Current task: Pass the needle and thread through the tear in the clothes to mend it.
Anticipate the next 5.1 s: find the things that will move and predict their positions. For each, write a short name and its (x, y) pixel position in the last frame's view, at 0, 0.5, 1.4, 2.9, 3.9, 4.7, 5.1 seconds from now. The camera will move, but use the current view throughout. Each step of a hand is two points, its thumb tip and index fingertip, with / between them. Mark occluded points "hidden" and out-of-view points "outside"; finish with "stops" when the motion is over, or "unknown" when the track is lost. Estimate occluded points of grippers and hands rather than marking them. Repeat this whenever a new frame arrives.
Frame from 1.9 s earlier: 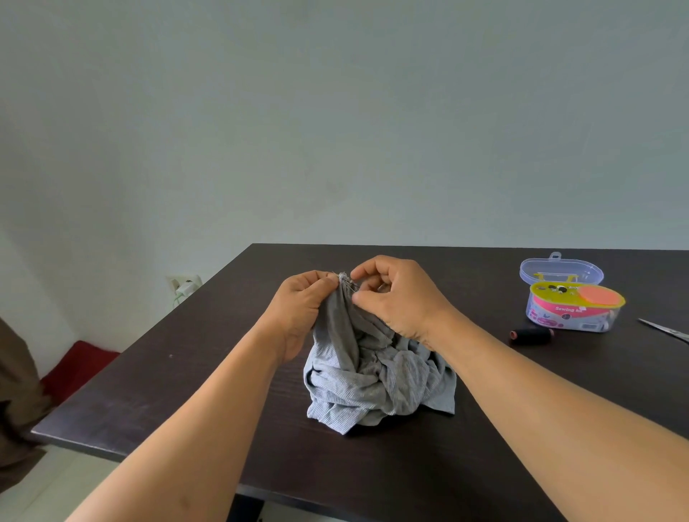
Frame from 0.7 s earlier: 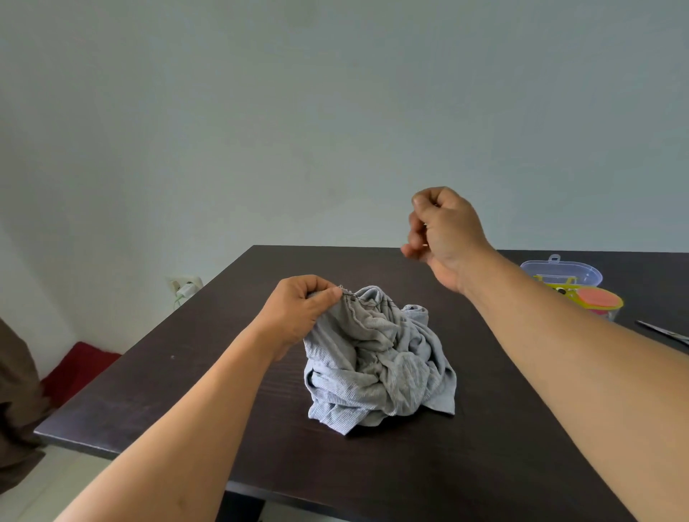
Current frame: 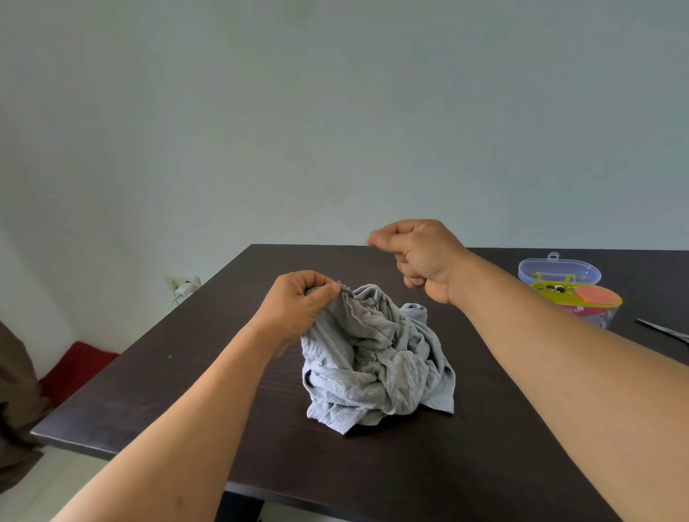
needle with black thread: (369, 243) (367, 242) (359, 288) (432, 224) (354, 289) (409, 308) (405, 333)
left hand: (341, 284)/(341, 291) (344, 285)/(342, 297) (357, 290)/(354, 298) (336, 302)/(335, 309) (349, 298)/(349, 305) (348, 304)/(350, 312) (361, 319)/(365, 329)
right hand: (370, 239)/(371, 245) (380, 258)/(363, 234) (364, 289)/(367, 299) (445, 228)/(442, 235) (359, 281)/(355, 291) (419, 302)/(408, 303) (416, 337)/(400, 345)

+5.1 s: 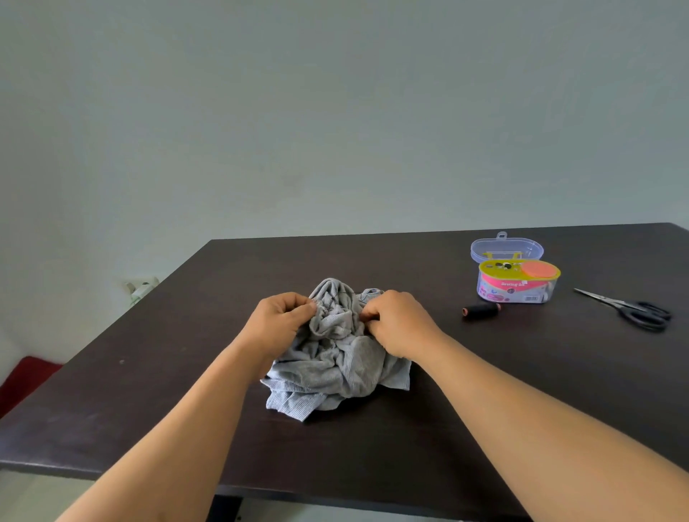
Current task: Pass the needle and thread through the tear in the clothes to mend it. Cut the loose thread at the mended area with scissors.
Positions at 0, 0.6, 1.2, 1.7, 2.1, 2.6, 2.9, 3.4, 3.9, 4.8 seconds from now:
black-handled scissors: (627, 308) (627, 308) (627, 308) (627, 308) (649, 306) (661, 300) (594, 278) (387, 283) (335, 296) (329, 308)
needle with black thread: (361, 317) hidden hidden hidden (392, 304) (392, 304) hidden hidden hidden (256, 339)
left hand: (318, 307)/(322, 316) (300, 296)/(298, 282) (395, 309)/(381, 284) (591, 357)/(557, 321) (630, 340)/(592, 320) (629, 346)/(589, 323) (580, 352)/(539, 326) (362, 297)/(361, 288) (291, 302)/(292, 313) (290, 280)/(292, 291)
right hand: (374, 321)/(359, 330) (377, 311)/(369, 297) (422, 311)/(427, 295) (615, 312)/(612, 307) (663, 315)/(647, 318) (665, 310)/(648, 295) (587, 296)/(582, 263) (387, 295)/(379, 273) (349, 308)/(339, 285) (346, 308)/(329, 291)

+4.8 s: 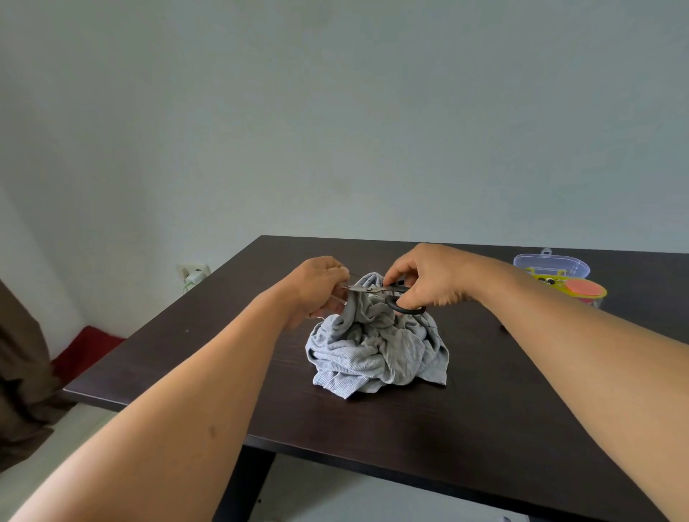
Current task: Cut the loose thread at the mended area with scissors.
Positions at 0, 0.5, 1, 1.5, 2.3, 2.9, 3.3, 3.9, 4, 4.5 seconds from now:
grey garment: (375, 344) (376, 343) (378, 343) (427, 344) stops
black-handled scissors: (388, 292) (386, 286) (394, 286) (500, 329) (581, 386) (600, 376) stops
needle with black thread: (314, 317) (316, 316) (318, 317) hidden hidden (466, 320) (459, 302) (465, 298) stops
left hand: (344, 271)/(346, 280) (344, 269)/(345, 279) (342, 269)/(346, 278) (362, 254)/(357, 275) (477, 338)/(481, 350) (462, 317)/(466, 323) (450, 300)/(449, 305) (454, 287)/(459, 306) (458, 291)/(455, 299) (461, 287)/(459, 295)
right hand: (395, 300)/(379, 283) (395, 293)/(376, 277) (399, 290)/(381, 279) (480, 332)/(474, 318) (559, 384)/(543, 358) (463, 317)/(467, 327) (457, 303)/(458, 312) (470, 300)/(470, 310) stops

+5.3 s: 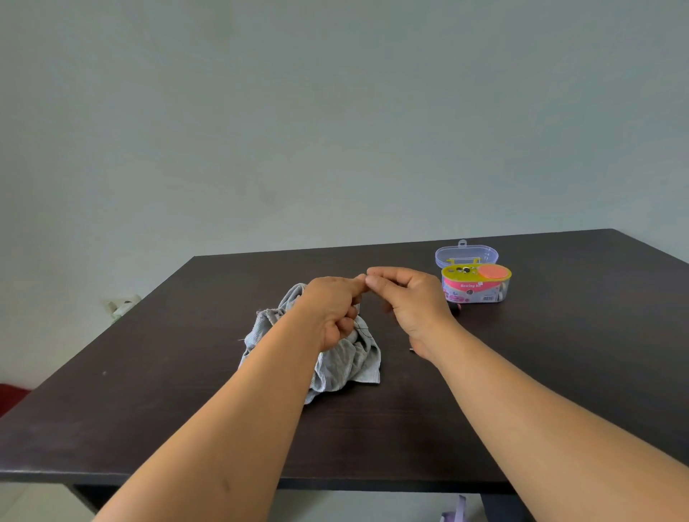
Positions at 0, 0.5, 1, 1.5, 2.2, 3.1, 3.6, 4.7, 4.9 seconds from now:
needle with black thread: (364, 279) (357, 300) (342, 293) (340, 295) (336, 292) (340, 294) stops
left hand: (368, 278)/(366, 291) (354, 307)/(351, 318) (334, 294)/(341, 300) (336, 298)/(338, 306) (336, 296)/(341, 305) (340, 294)/(335, 299) (336, 284)/(341, 294) (331, 295)/(336, 301) (331, 297)/(336, 300)
right hand: (368, 276)/(368, 270) (363, 300)/(357, 301) (347, 290)/(341, 289) (345, 288)/(339, 287) (339, 291)/(334, 289) (343, 285)/(333, 290) (345, 285)/(336, 285) (343, 291)/(341, 286) (348, 301)/(339, 288)

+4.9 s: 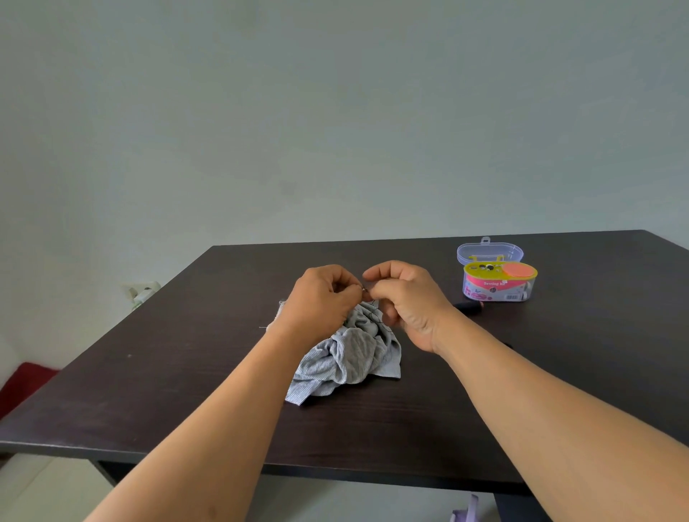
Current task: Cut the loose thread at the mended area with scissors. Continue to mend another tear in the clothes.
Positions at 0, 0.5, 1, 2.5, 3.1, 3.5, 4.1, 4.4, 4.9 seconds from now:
needle with black thread: (365, 287) (360, 288) (360, 284) (353, 281) (360, 287) (412, 283) (481, 272) (488, 301) (478, 336)
left hand: (355, 289)/(360, 292) (353, 288)/(356, 292) (354, 285)/(357, 291) (353, 281)/(357, 294) (312, 263)/(318, 280) (274, 275)/(283, 292) (373, 266)/(376, 285) (454, 328)/(450, 337) (457, 345)/(457, 345)
right hand: (372, 294)/(363, 281) (365, 293)/(360, 296) (368, 288)/(362, 292) (354, 284)/(347, 285) (368, 281)/(364, 288) (417, 282)/(415, 287) (481, 271)/(482, 279) (486, 295)/(480, 295) (475, 330)/(465, 331)

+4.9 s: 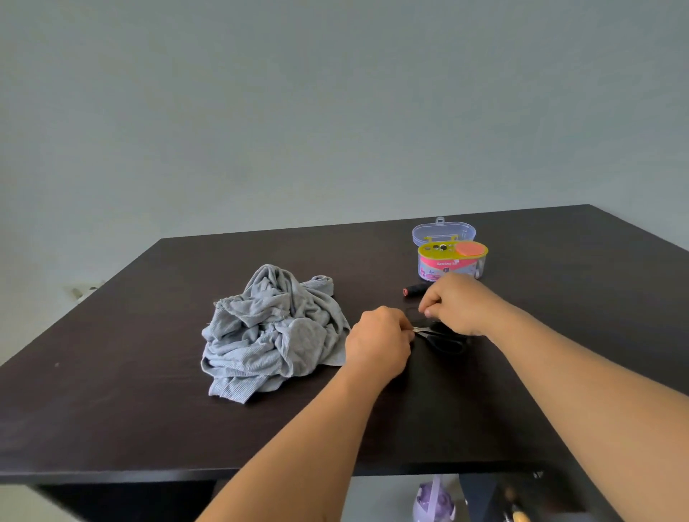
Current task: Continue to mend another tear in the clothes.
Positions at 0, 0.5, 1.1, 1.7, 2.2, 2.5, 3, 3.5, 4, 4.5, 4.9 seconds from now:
grey garment: (273, 334) (273, 334) (262, 334) (247, 293) (241, 277) (235, 274) (236, 288) (220, 263) (197, 251) (219, 269) (205, 202)
left hand: (409, 328)/(410, 328) (355, 297)/(360, 292) (268, 298)/(257, 306) (257, 246)/(259, 259) (221, 200)/(223, 190) (176, 227)/(182, 229) (205, 271)/(196, 271) (179, 181)/(193, 193) (216, 184)/(195, 149) (195, 205)/(211, 203) (211, 177)/(204, 175)
right hand: (427, 312)/(418, 313) (375, 297)/(368, 284) (284, 299)/(297, 302) (295, 242)/(294, 245) (285, 216)/(280, 206) (314, 210)/(311, 212) (292, 210)/(276, 205) (302, 221)/(296, 227) (237, 154)/(212, 158) (271, 248)/(273, 252) (234, 115)/(214, 112)

